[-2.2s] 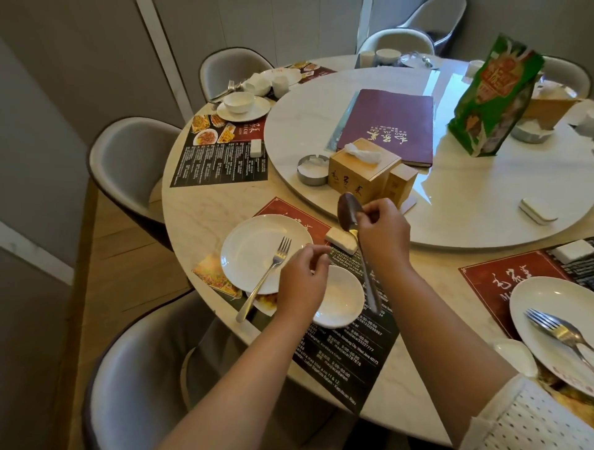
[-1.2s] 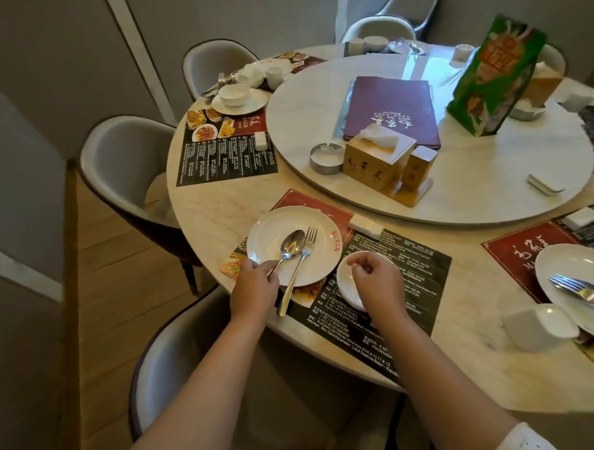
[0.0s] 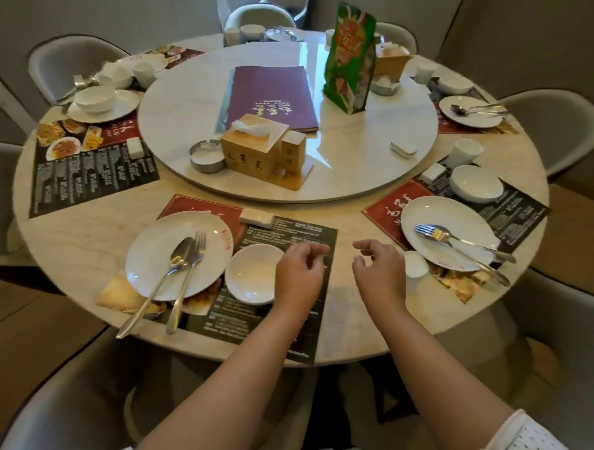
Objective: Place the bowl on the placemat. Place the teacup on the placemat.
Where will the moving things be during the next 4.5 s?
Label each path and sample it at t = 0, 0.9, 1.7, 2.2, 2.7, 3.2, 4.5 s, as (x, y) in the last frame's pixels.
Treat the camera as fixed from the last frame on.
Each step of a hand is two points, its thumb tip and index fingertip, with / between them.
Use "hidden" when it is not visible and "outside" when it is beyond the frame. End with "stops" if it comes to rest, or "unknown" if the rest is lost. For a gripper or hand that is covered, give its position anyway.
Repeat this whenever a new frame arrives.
white teacup: (414, 269) (359, 237) (300, 226) stops
left hand: (320, 254)/(329, 249) (346, 237)/(352, 240) (286, 221)/(292, 209) (257, 230)/(266, 219) (206, 285)/(217, 276) (167, 370)/(184, 359) outside
right hand: (358, 256)/(355, 243) (369, 242)/(382, 220) (293, 237)/(306, 209) (305, 254)/(325, 225) (294, 318)/(288, 310) (265, 396)/(251, 397) outside

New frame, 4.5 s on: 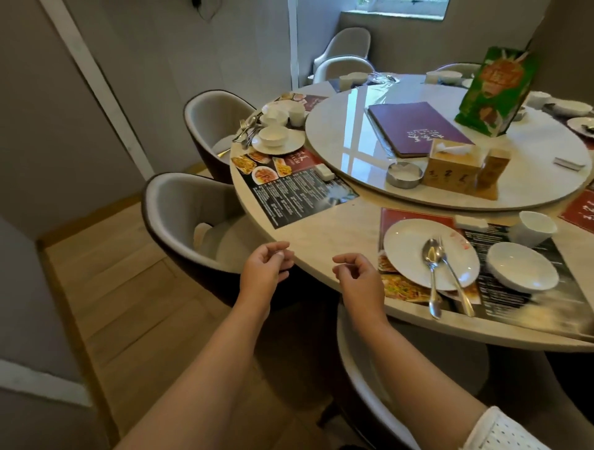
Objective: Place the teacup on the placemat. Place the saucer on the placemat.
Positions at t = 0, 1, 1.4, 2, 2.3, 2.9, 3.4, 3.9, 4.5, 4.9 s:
white plate with red logo: (278, 142) (278, 142) (278, 142) (278, 142) (278, 142) (278, 142) (278, 142) (277, 142) (278, 153) (275, 157)
left hand: (278, 252)/(288, 246) (233, 160)/(240, 156) (218, 148)/(225, 146) (213, 145)/(219, 141) (222, 131)/(228, 132) (226, 120)/(231, 120) (253, 118)/(258, 117) (261, 128)/(272, 127) (263, 137)/(275, 137) (261, 142)/(273, 142)
right hand: (340, 264)/(334, 258) (267, 164)/(263, 161) (246, 159)/(243, 154) (236, 161)/(234, 156) (240, 148)/(238, 141) (237, 135)/(236, 129) (254, 131)/(256, 125) (269, 150)/(278, 154) (271, 166)/(279, 166) (267, 171)/(273, 167)

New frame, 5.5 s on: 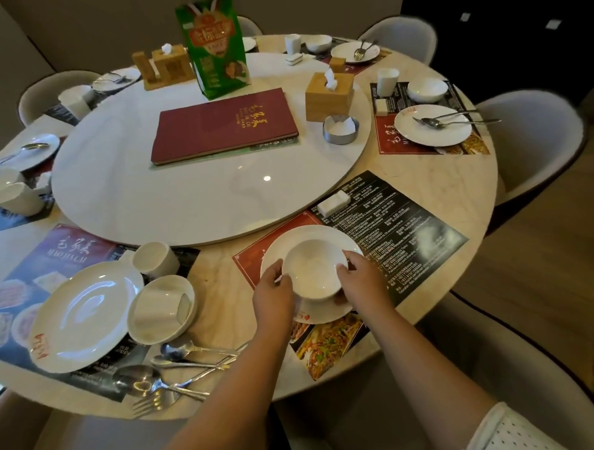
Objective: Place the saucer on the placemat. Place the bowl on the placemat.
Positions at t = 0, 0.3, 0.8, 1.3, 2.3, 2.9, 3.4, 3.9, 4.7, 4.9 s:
small white bowl: (315, 269) (345, 235) (378, 223) stops
white teacup: (162, 309) (162, 309) (162, 309) (162, 309) (162, 309) (157, 296) (214, 268) (334, 195) (369, 176) (366, 175)
left hand: (286, 274)/(279, 258) (316, 235)/(315, 221) (351, 222)/(353, 209) (345, 226)/(346, 213) (154, 304)/(148, 286) (132, 290)/(134, 273) (189, 254)/(195, 241) (309, 186)/(318, 181) (348, 165)/(360, 171) (345, 167)/(354, 175)
right hand: (341, 261)/(342, 248) (375, 235)/(373, 221) (408, 224)/(407, 214) (401, 226)/(416, 211) (194, 291)/(185, 285) (148, 306)/(166, 267) (199, 279)/(220, 244) (325, 197)/(348, 176) (359, 177)/(375, 160) (360, 177)/(375, 159)

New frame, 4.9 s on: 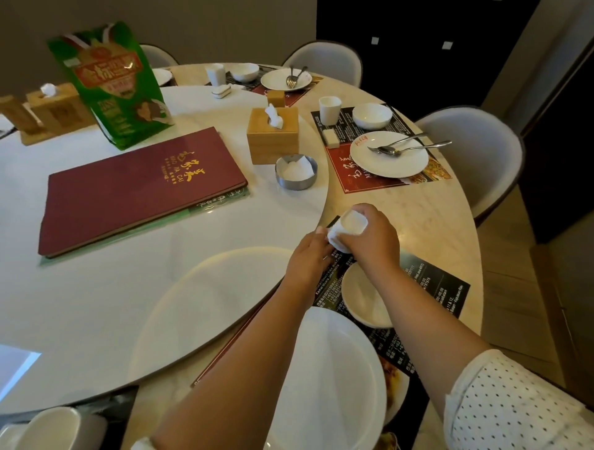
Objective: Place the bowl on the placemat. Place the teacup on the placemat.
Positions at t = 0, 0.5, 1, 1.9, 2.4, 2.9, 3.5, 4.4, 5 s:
white teacup: (346, 230) (345, 218) (344, 226) (343, 233) stops
metal spoon: outside outside outside outside outside outside (305, 426) (335, 400) (335, 400)
left hand: (322, 227)/(332, 232) (324, 216)/(331, 216) (323, 220)/(337, 221) (238, 348)/(255, 333) outside outside outside outside outside
right hand: (338, 232)/(351, 208) (341, 228)/(356, 200) (342, 244)/(359, 217) (294, 349)/(290, 338) outside outside outside outside outside

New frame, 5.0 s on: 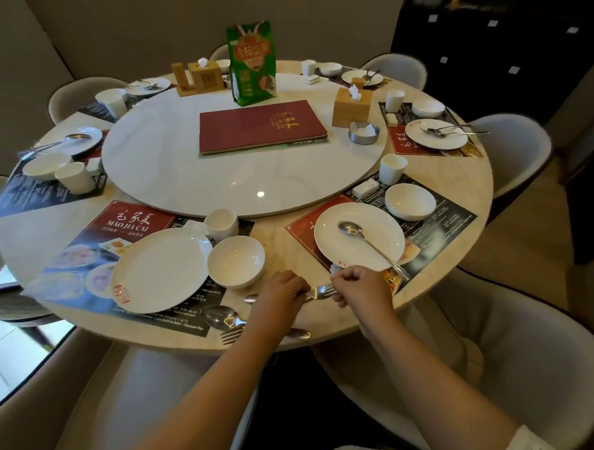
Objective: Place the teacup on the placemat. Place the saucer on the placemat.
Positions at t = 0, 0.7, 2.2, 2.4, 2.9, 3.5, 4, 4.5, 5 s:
metal fork: (304, 294) (331, 231) (373, 246) stops
white plate with red logo: (162, 270) (162, 270) (162, 270) (162, 270) (162, 270) (160, 269) (158, 268) (124, 255) (111, 252)
left hand: (306, 295)/(309, 288) (334, 221)/(334, 217) (301, 248)/(305, 243) (258, 257)/(265, 251) (101, 312)/(112, 300) (95, 297)/(90, 284) (101, 293)/(100, 282) (72, 280)/(70, 271) (55, 279)/(51, 265)
right hand: (333, 277)/(331, 277) (344, 255)/(347, 245) (344, 241)/(339, 237) (301, 250)/(295, 247) (170, 301)/(166, 296) (163, 297)/(183, 281) (177, 289)/(182, 276) (146, 269)/(148, 260) (129, 275)/(126, 265)

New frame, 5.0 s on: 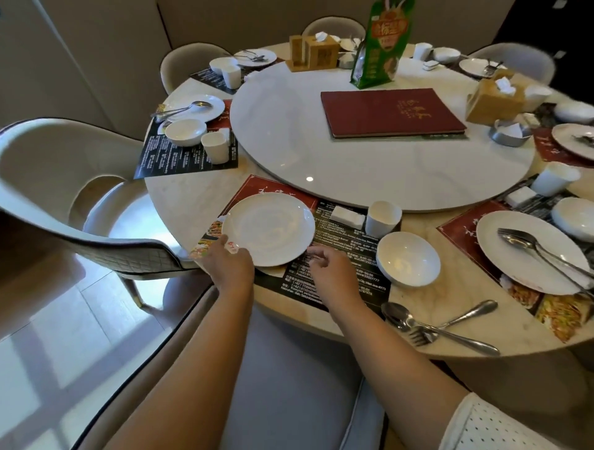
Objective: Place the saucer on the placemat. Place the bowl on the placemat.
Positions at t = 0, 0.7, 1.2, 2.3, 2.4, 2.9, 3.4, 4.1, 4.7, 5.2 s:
small white bowl: (408, 259) (407, 258) (352, 252) (336, 249) stops
metal spoon: (436, 330) (436, 330) (436, 330) (436, 330) (436, 330) (436, 330) (431, 316) (381, 222) (311, 226) (264, 251)
left hand: (237, 250)/(227, 235) (380, 257)/(377, 246) (325, 251)/(323, 240) (368, 222)/(361, 201) (371, 221)/(364, 202) (397, 287)/(400, 276) (394, 291)/(398, 286) (379, 265)/(395, 273) (316, 264)/(326, 258) (263, 268)/(255, 252)
right hand: (314, 257)/(307, 246) (432, 258)/(431, 239) (382, 253)/(374, 233) (384, 226)/(401, 197) (387, 227)/(405, 196) (423, 289)/(419, 285) (442, 312)/(432, 301) (382, 227)/(370, 225) (324, 228)/(310, 223) (349, 246)/(339, 239)

